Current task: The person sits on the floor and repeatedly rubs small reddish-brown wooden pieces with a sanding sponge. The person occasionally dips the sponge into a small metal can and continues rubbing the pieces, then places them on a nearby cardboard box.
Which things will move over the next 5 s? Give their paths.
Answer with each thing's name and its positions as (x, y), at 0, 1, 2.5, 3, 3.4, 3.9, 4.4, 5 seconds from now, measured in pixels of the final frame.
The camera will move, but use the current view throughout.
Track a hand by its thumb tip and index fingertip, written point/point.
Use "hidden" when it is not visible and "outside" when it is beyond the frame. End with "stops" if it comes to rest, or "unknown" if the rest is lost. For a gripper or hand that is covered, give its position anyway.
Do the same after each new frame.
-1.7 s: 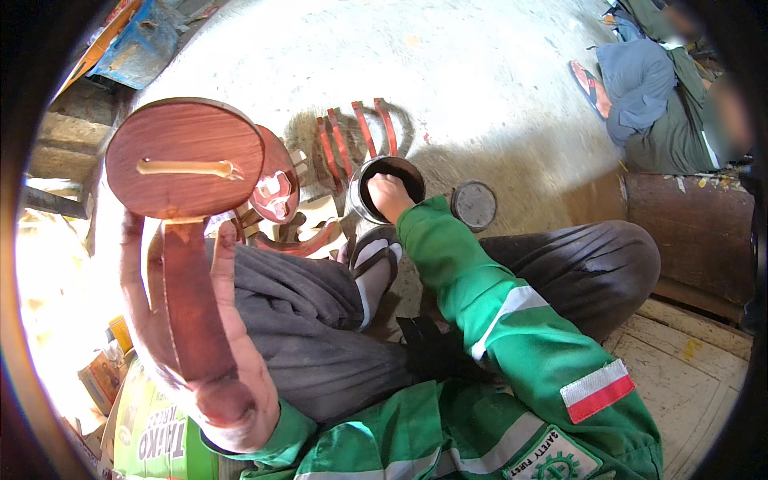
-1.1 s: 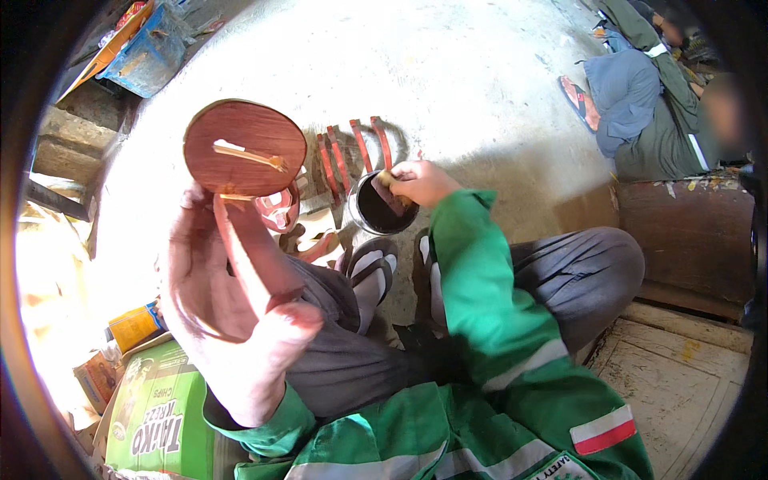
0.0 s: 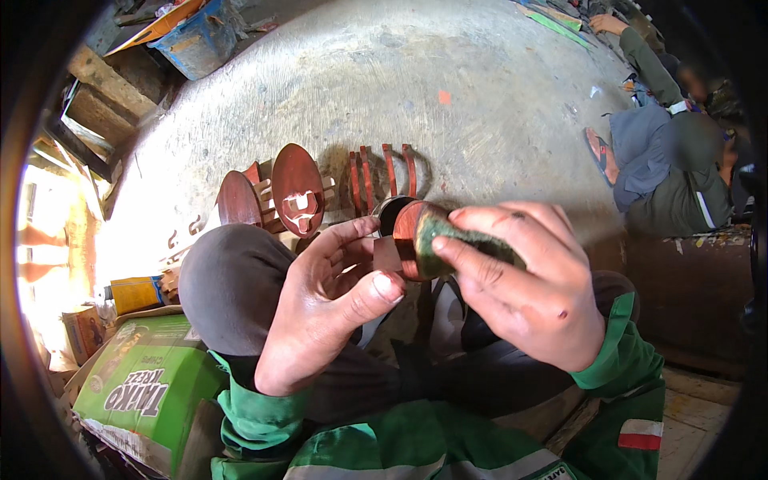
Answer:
reddish-brown wooden piece with slotted oval head: (404, 244) (407, 257) (396, 242) (384, 214) (382, 221) (379, 223) (403, 248) (414, 279)
stained green and yellow sponge: (456, 245) (439, 254) (438, 209) (460, 217) (430, 265) (426, 294) (451, 250) (459, 206)
left hand: (397, 277)/(374, 222) (412, 291)/(374, 230) (333, 234)/(354, 212) (333, 231)/(345, 210) (320, 224)/(350, 213) (329, 224)/(350, 214) (415, 278)/(367, 223) (446, 333)/(379, 236)
right hand: (480, 274)/(442, 242) (456, 286)/(434, 265) (458, 240)/(435, 208) (477, 243)/(464, 204) (451, 293)/(427, 271) (437, 323)/(417, 310) (472, 279)/(456, 263) (473, 258)/(463, 261)

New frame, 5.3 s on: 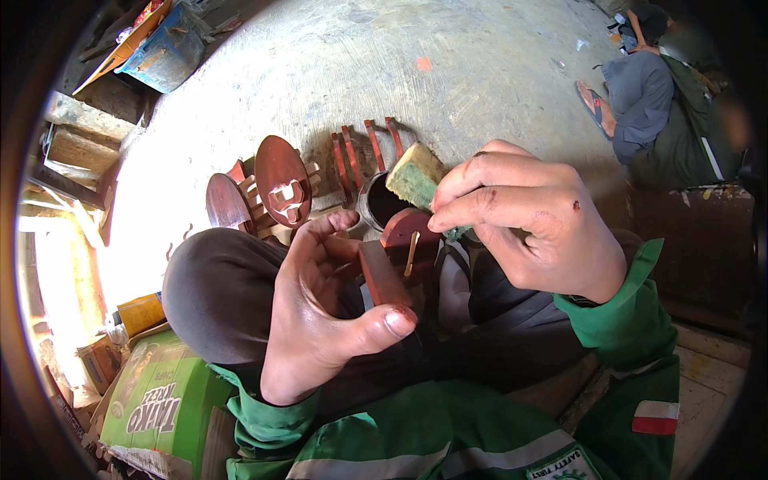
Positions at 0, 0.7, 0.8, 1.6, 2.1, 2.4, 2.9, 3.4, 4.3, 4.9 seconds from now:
reddish-brown wooden piece with slotted oval head: (395, 258) (384, 247) (382, 247) (390, 252) (390, 244) (391, 248) (395, 247) (390, 265) (399, 235) (383, 231)
stained green and yellow sponge: (422, 182) (489, 161) (480, 189) (454, 207) (468, 178) (458, 192) (455, 174) (424, 222) (538, 172) (432, 214)
left hand: (422, 319)/(351, 217) (432, 318)/(333, 210) (434, 319)/(330, 210) (430, 323)/(359, 211) (419, 312)/(366, 216) (432, 318)/(365, 217) (433, 317)/(358, 220) (363, 286)/(345, 225) (305, 233)/(351, 214) (354, 256)/(338, 204)
right hand: (472, 216)/(445, 223) (526, 174)/(487, 150) (525, 196)/(480, 171) (503, 206)/(480, 181) (517, 193)/(492, 164) (515, 193)/(480, 186) (470, 208)/(470, 185) (461, 261)/(439, 241) (554, 207)/(547, 124) (461, 242)/(448, 208)

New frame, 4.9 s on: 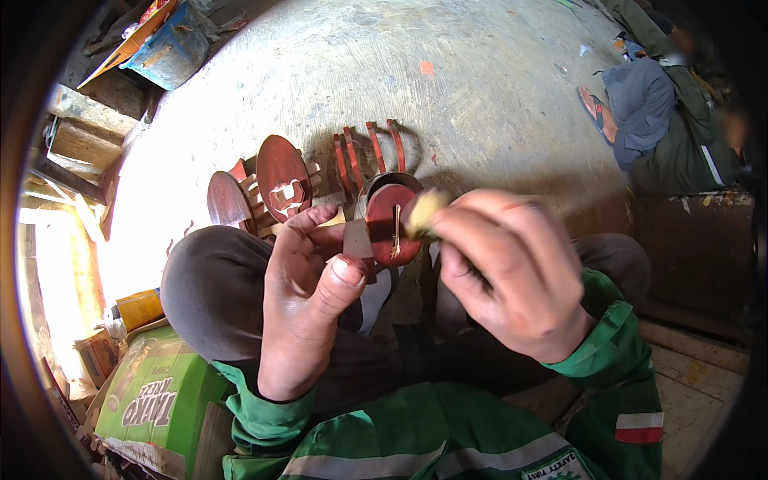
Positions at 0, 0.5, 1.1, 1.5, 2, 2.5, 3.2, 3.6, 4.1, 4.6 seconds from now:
reddish-brown wooden piece with slotted oval head: (380, 230) (375, 216) hidden (44, 282) (264, 305) (256, 304) (513, 161) (373, 147) (296, 226) (257, 243)
stained green and yellow sponge: (428, 214) (613, 173) (684, 206) (690, 195) (690, 188) (680, 182) (671, 220) (668, 231) (665, 221) hidden
left hand: (351, 253)/(337, 203) (258, 214)/(353, 217) (151, 228)/(290, 191) unknown
right hand: (457, 242)/(443, 208) (630, 173)/(655, 108) (691, 230)/(703, 208) (689, 223)/(705, 202) (685, 214)/(705, 198) (686, 212)/(683, 191) (698, 254)/(686, 209) (698, 273)/(690, 233) (692, 265)/(688, 238) (682, 259)/(681, 229)

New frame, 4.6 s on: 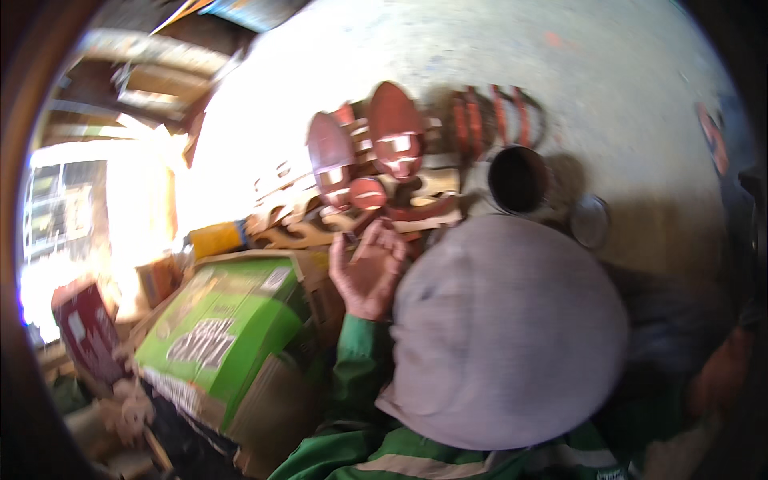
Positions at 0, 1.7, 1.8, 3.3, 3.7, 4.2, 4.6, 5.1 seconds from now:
reddish-brown wooden piece with slotted oval head: (366, 200) (538, 164) (537, 163) (556, 180) stops
stained green and yellow sponge: hidden hidden hidden (721, 306) hidden hidden hidden (746, 302)
reddish-brown wooden piece with slotted oval head: (409, 247) (409, 247) (409, 247) (409, 247) (409, 247) (405, 243) (380, 259) (175, 348)
left hand: (340, 239)/(370, 220) (548, 188)/(555, 170) (548, 188)/(555, 170) (408, 219)/(413, 222) (445, 275)/(446, 282) (409, 246)/(404, 236) (384, 260)/(381, 249) (214, 347)/(170, 220)

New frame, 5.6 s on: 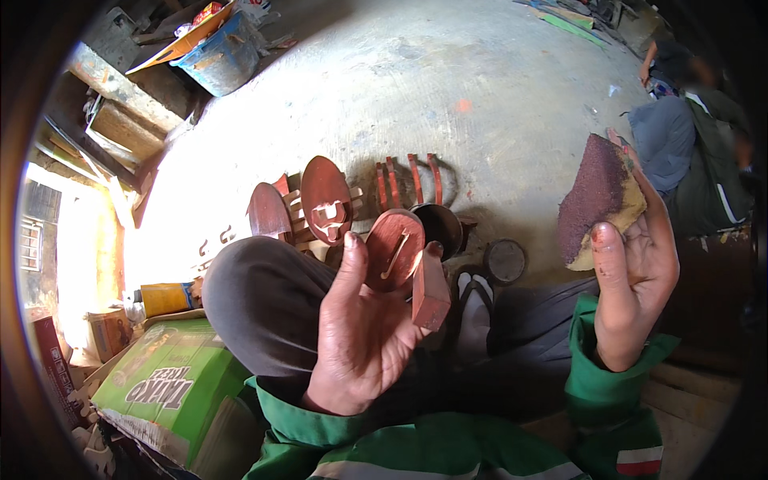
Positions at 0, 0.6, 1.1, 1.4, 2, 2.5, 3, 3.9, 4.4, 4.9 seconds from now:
stained green and yellow sponge: (599, 202) (585, 209) (550, 248) (547, 251) (540, 240) (524, 274) (496, 293) (492, 278) (451, 282) (460, 284)
reddish-brown wooden piece with slotted oval head: (408, 264) (421, 267) (440, 282) (434, 272) (443, 286) (449, 290) (448, 287) (437, 286) (420, 287) (420, 288)
left hand: (341, 246)/(403, 240) (436, 292)/(410, 230) (415, 300)/(399, 266) (412, 294)/(388, 257) (432, 305)/(406, 266) (418, 311)/(424, 280) (423, 306)/(424, 277) (413, 304)/(390, 269) (409, 302)/(385, 268) (407, 300)/(384, 269)
right hand: (599, 229)/(623, 160) (580, 247)/(607, 169) (571, 264)/(567, 182) (584, 247)/(560, 186) (566, 239)/(570, 179) (524, 301)/(535, 230) (500, 315)/(512, 301) (523, 298)/(502, 252) (465, 312)/(450, 277) (480, 311)/(466, 289)

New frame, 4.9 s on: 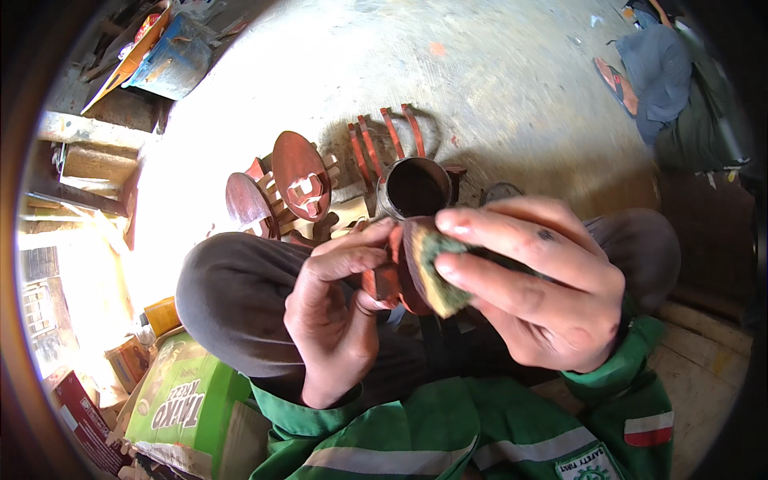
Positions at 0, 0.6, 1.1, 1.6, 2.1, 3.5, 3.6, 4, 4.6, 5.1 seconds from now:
stained green and yellow sponge: (434, 266) (421, 309) (438, 252) (434, 313) (440, 252) (409, 294) (418, 351) (429, 263) (434, 269) (516, 232)
reddish-brown wooden piece with slotted oval head: (390, 274) (405, 255) (416, 289) (383, 262) (404, 280) (393, 239) (399, 253) (398, 272) (402, 271) (384, 219)
left hand: (379, 288)/(350, 253) (374, 282)/(346, 251) (384, 297)/(357, 262) (348, 293)/(323, 250) (378, 294)/(346, 268) (361, 279)/(327, 242) (363, 277)/(334, 241) (385, 282)/(370, 249) (395, 285)/(372, 250) (366, 262)/(319, 201)
right hand: (465, 293)/(440, 275) (454, 319)/(432, 309) (475, 270)/(450, 250) (466, 330)/(443, 320) (475, 271)/(452, 248) (446, 314)/(419, 302) (449, 346)/(424, 337) (461, 280)/(439, 252) (462, 298)/(443, 277) (540, 258)/(529, 220)

